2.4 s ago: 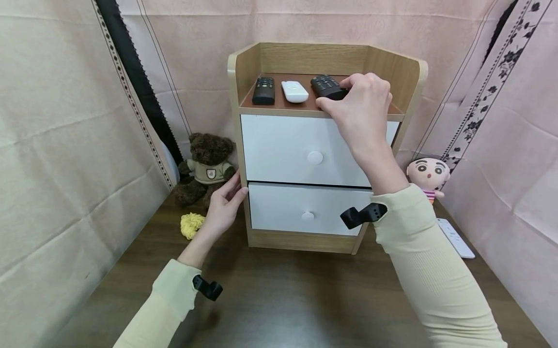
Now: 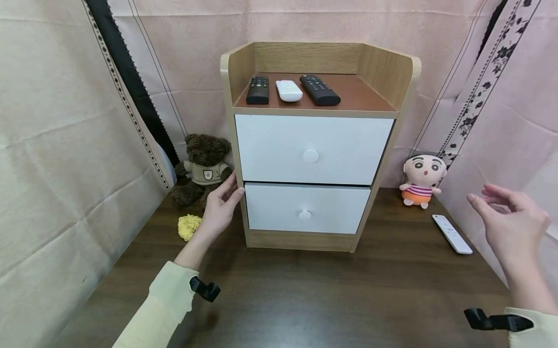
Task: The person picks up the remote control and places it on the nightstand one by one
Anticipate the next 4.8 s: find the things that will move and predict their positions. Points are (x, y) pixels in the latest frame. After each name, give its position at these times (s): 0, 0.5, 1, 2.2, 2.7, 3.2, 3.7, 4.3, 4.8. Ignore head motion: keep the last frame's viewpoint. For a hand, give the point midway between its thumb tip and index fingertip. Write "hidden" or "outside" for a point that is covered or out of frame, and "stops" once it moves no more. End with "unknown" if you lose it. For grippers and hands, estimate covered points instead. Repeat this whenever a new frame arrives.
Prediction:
slim white remote control: (452, 234) (452, 234) (452, 234) (451, 234) (451, 234) (454, 237) (452, 230) (454, 200) (453, 180)
right hand: (477, 189) (470, 226) (466, 247) (462, 249) (462, 249) (468, 248) (465, 241) (467, 217) (472, 201)

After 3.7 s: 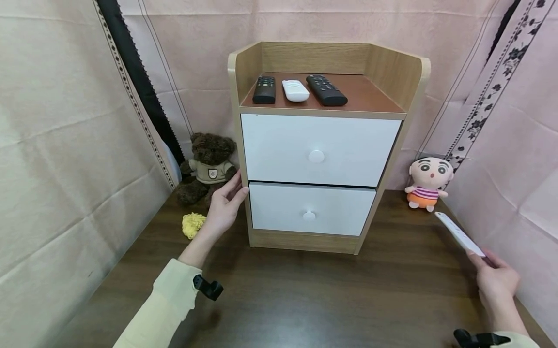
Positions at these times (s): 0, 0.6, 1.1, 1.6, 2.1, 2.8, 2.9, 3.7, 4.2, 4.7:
slim white remote control: (459, 234) (461, 203) (461, 183) (462, 168) (464, 156) (419, 124) (412, 115) (375, 76) (369, 83) (366, 91)
right hand: (472, 246) (475, 221) (480, 205) (483, 194) (488, 186) (444, 157) (437, 149) (383, 92) (371, 89) (368, 92)

